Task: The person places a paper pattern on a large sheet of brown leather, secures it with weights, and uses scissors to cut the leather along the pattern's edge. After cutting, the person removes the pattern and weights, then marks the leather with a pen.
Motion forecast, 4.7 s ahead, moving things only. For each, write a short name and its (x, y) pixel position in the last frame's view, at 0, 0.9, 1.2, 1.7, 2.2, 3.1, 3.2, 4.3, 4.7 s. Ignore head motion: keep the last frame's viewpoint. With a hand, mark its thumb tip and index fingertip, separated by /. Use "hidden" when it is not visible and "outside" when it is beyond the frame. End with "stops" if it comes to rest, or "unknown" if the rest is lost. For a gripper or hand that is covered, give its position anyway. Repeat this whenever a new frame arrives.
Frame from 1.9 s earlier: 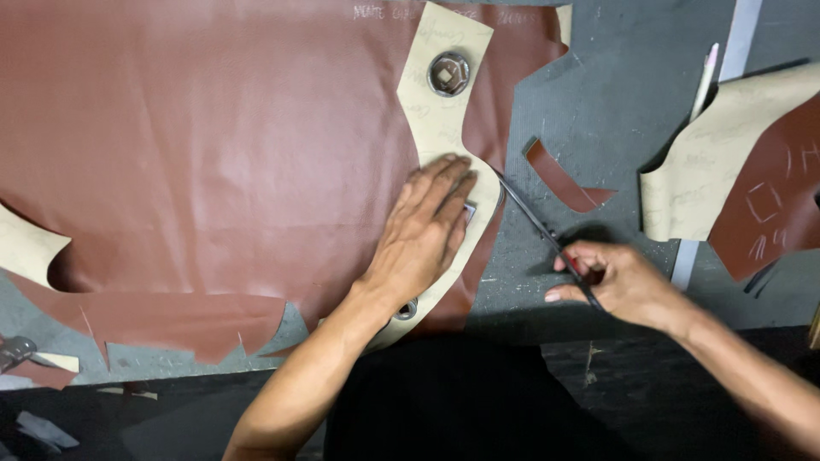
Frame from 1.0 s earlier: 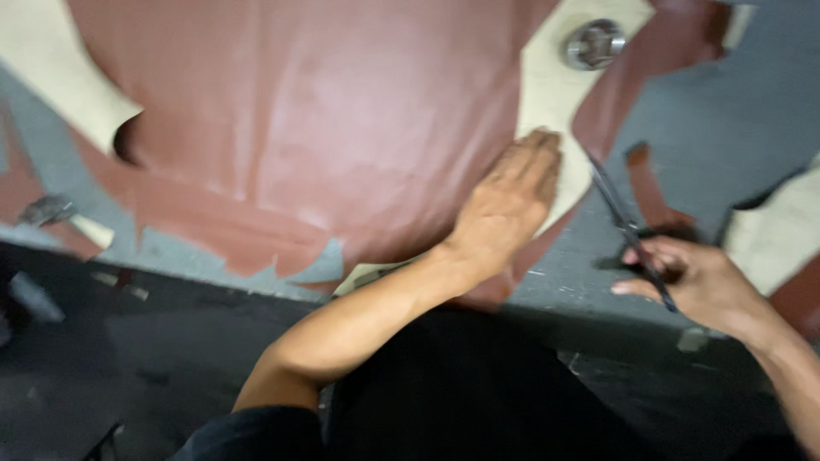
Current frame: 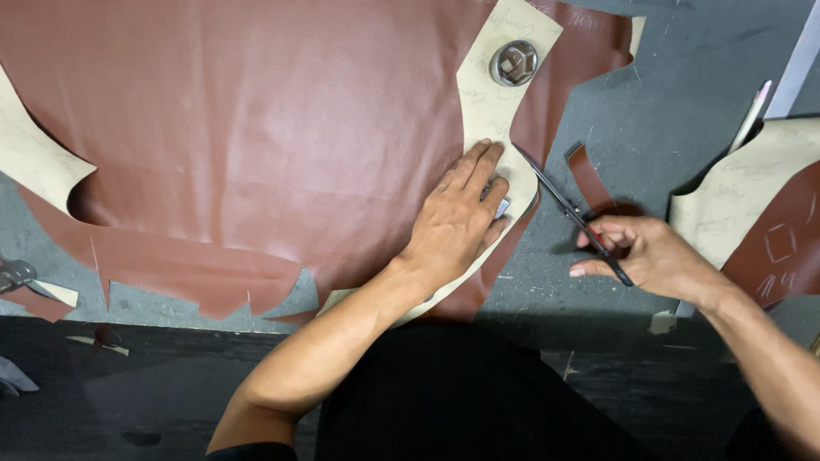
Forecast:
black scissors with red handle: (577, 216) (516, 230) (507, 228) (501, 229) (479, 219) (474, 196) (475, 191) (483, 158) (489, 140)
left hand: (504, 223)/(501, 185) (464, 213)/(486, 187) (456, 199)/(481, 174) (486, 118)/(540, 54) (480, 118)/(528, 63) (477, 120)/(531, 47) (478, 119)/(532, 44) (478, 118)/(535, 36) (477, 118)/(538, 31)
right hand: (575, 275)/(582, 253) (496, 284)/(506, 269) (481, 279)/(492, 267) (471, 275)/(483, 270) (440, 260)/(452, 261) (427, 231)/(438, 231) (425, 226)/(438, 227) (432, 186)/(440, 191) (438, 168)/(445, 173)

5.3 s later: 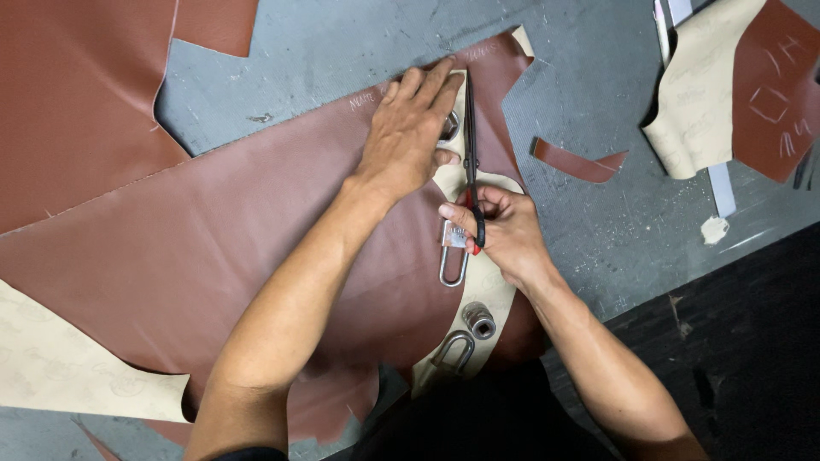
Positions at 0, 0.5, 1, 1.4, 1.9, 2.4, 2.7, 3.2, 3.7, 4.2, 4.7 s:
black scissors with red handle: (471, 164) (474, 137) (569, 358) (646, 241) (646, 93) (610, 71) (604, 30) (550, 27) (539, 32) (528, 30) (517, 30)
long brown leather offcut: (493, 134) (493, 134) (493, 134) (493, 134) (493, 134) (484, 420) hidden hidden hidden hidden hidden
short curved brown leather strip: (575, 165) (575, 165) (575, 165) (575, 165) (611, 197) (500, 391) hidden hidden hidden hidden hidden
left hand: (450, 166)/(457, 74) (448, 167)/(458, 71) (486, 186)/(482, 142) (553, 200)/(578, 156) (589, 216)/(591, 179) (508, 436)/(490, 422) (469, 407)/(445, 404) (464, 77)/(446, 57) (458, 74)/(447, 65) stops
right hand: (445, 209)/(455, 209) (450, 187)/(458, 187) (579, 336)/(573, 352) (600, 254)/(598, 251) (629, 154)/(631, 147) (644, 117)/(629, 103) (641, 69)/(634, 56) (611, 60)/(588, 49) (594, 69)/(576, 53) (581, 71)/(569, 47) (569, 68)/(559, 46)

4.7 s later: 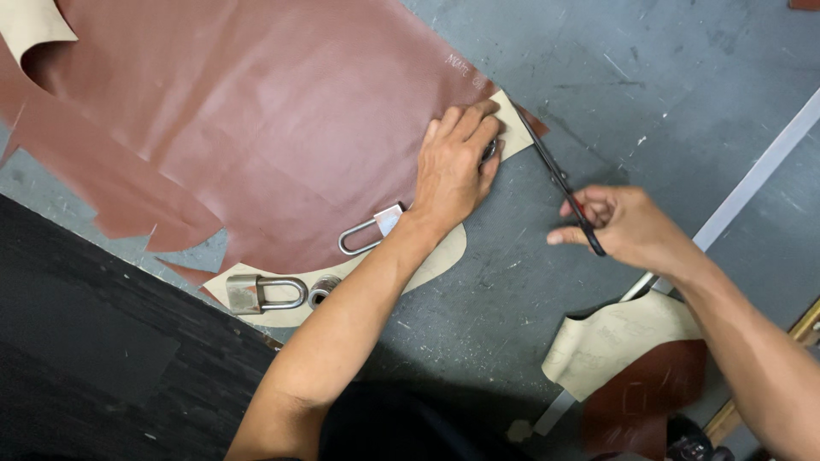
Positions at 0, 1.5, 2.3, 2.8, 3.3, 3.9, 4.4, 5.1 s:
black scissors with red handle: (560, 179) (410, 368) (261, 404) (191, 386) (134, 357) (118, 312) (136, 262) (164, 257)
large brown leather sheet: (231, 102) (231, 102) (231, 102) (231, 102) (231, 102) (200, 78) (194, 75) (199, 67)
rust-spotted silver padlock: (378, 227) (382, 232) (425, 257) stops
dull steel padlock: (261, 293) (261, 293) (261, 293) (252, 309) (242, 321) (221, 307) stops
small steel socket: (323, 292) (323, 292) (303, 304) (320, 309) stops
left hand: (497, 148)/(500, 131) (365, 263)/(382, 216) (287, 327)/(326, 315) (242, 330)/(276, 324) (208, 306)/(238, 351) (168, 264)/(179, 268) (165, 255)/(173, 260) (210, 333)/(252, 323)
right hand: (554, 239)/(566, 222) (370, 408)/(386, 397) (201, 425)/(224, 418) (125, 399)/(151, 396) (60, 363)/(89, 362) (43, 320)/(71, 316) (64, 240)/(79, 238) (61, 226)/(100, 229)

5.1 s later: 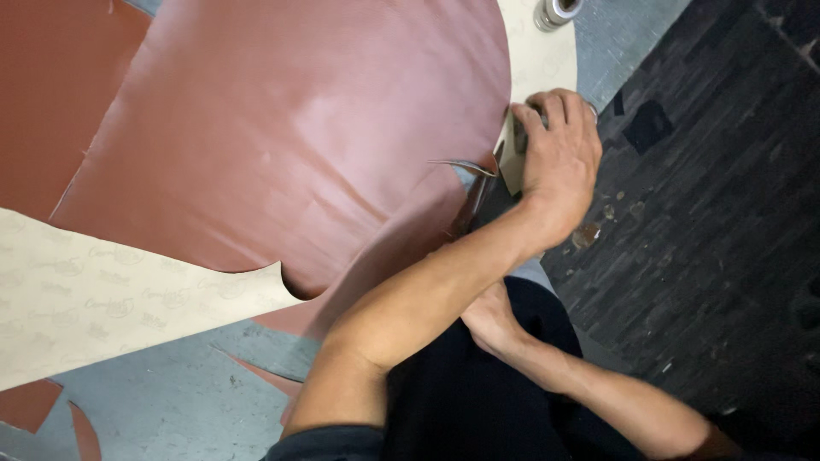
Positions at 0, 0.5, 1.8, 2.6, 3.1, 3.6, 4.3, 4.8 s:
black scissors with red handle: (474, 205) (475, 202) (478, 195) (505, 175) (517, 157) (525, 138) (525, 121) (539, 120)
large brown leather sheet: (288, 128) (288, 128) (288, 128) (288, 128) (288, 128) (288, 128) (288, 128) (277, 108)
left hand: (566, 149)/(561, 93) (562, 159)/(563, 96) (571, 161)/(572, 95) (573, 149)/(591, 85) (601, 161)/(573, 100) (586, 138)/(576, 100) (585, 124)/(573, 104) (500, 72)/(487, 62)
right hand: (435, 278)/(441, 259) (427, 263)/(429, 258) (443, 245)/(445, 243) (488, 244)/(493, 220) (507, 236)/(514, 233) (531, 215)/(536, 225) (539, 199)/(543, 185) (530, 173)/(526, 177)

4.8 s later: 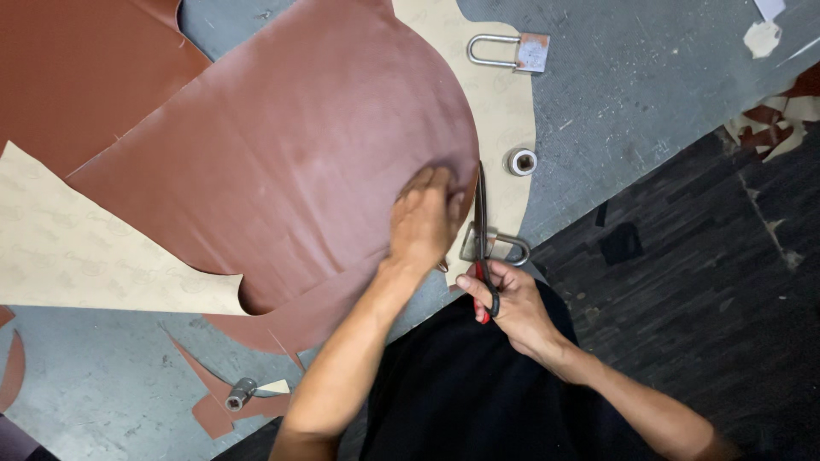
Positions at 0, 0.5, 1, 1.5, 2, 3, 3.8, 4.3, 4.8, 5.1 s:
black scissors with red handle: (483, 241) (491, 227) (498, 209) (504, 191) (512, 173) (515, 134) (513, 112) (505, 96) (494, 80) (490, 75)
left hand: (460, 198)/(453, 187) (464, 219)/(446, 209) (464, 218)/(447, 210) (465, 214)/(447, 208) (467, 212)/(452, 206) (468, 210)/(455, 203) (467, 210)/(454, 203) (466, 208)/(454, 201) (485, 200)/(452, 201) (481, 200)/(452, 196)
right hand: (462, 281)/(461, 280) (474, 267)/(477, 269) (487, 254)/(488, 252) (498, 238)/(501, 238) (512, 217)/(511, 218) (527, 180)/(525, 182) (529, 161)/(528, 158) (525, 146)/(522, 139) (518, 131)/(513, 121) (511, 122)/(510, 115)

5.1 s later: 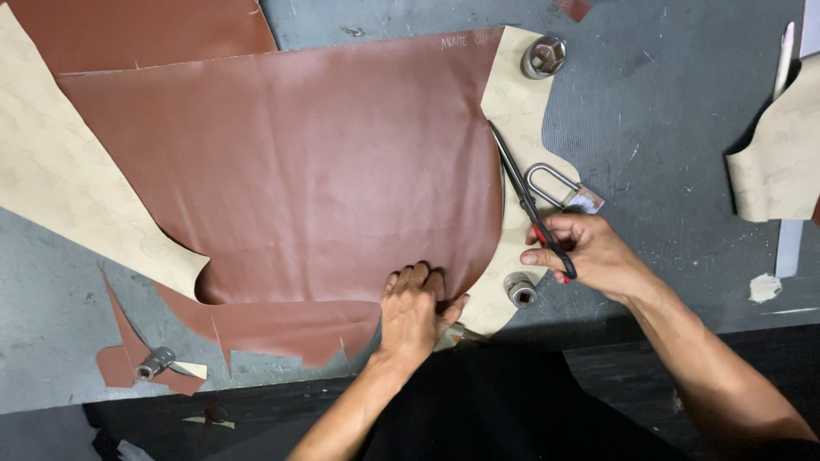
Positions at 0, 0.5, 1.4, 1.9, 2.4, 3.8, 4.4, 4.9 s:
black scissors with red handle: (527, 202) (523, 192) (466, 175) (463, 171) (467, 155) (475, 184) (523, 271) (665, 136)
large brown leather sheet: (288, 179) (287, 179) (279, 180) (276, 181) (275, 180) (270, 200) (288, 205) (288, 205)
rust-spotted silver padlock: (573, 193) (573, 193) (573, 193) (573, 193) (573, 193) (573, 193) (573, 193) (709, 94)
dull steel padlock: (455, 336) (455, 336) (455, 336) (455, 336) (455, 336) (455, 336) (457, 336) (464, 314)
small steel socket: (520, 291) (520, 291) (520, 291) (520, 291) hidden hidden (535, 252) (686, 124)
left hand: (462, 304)/(438, 286) (431, 292)/(429, 291) (362, 252)/(356, 257) (362, 252)/(356, 260) (363, 252)/(356, 259) (364, 252)/(353, 256) (444, 369)/(452, 336) (475, 346)/(475, 303)
right hand: (523, 257)/(525, 245) (518, 249)/(520, 238) (438, 218)/(438, 222) (430, 210)/(432, 215) (435, 192)/(439, 199) (447, 231)/(460, 227) (510, 319)/(527, 308) (629, 189)/(661, 183)

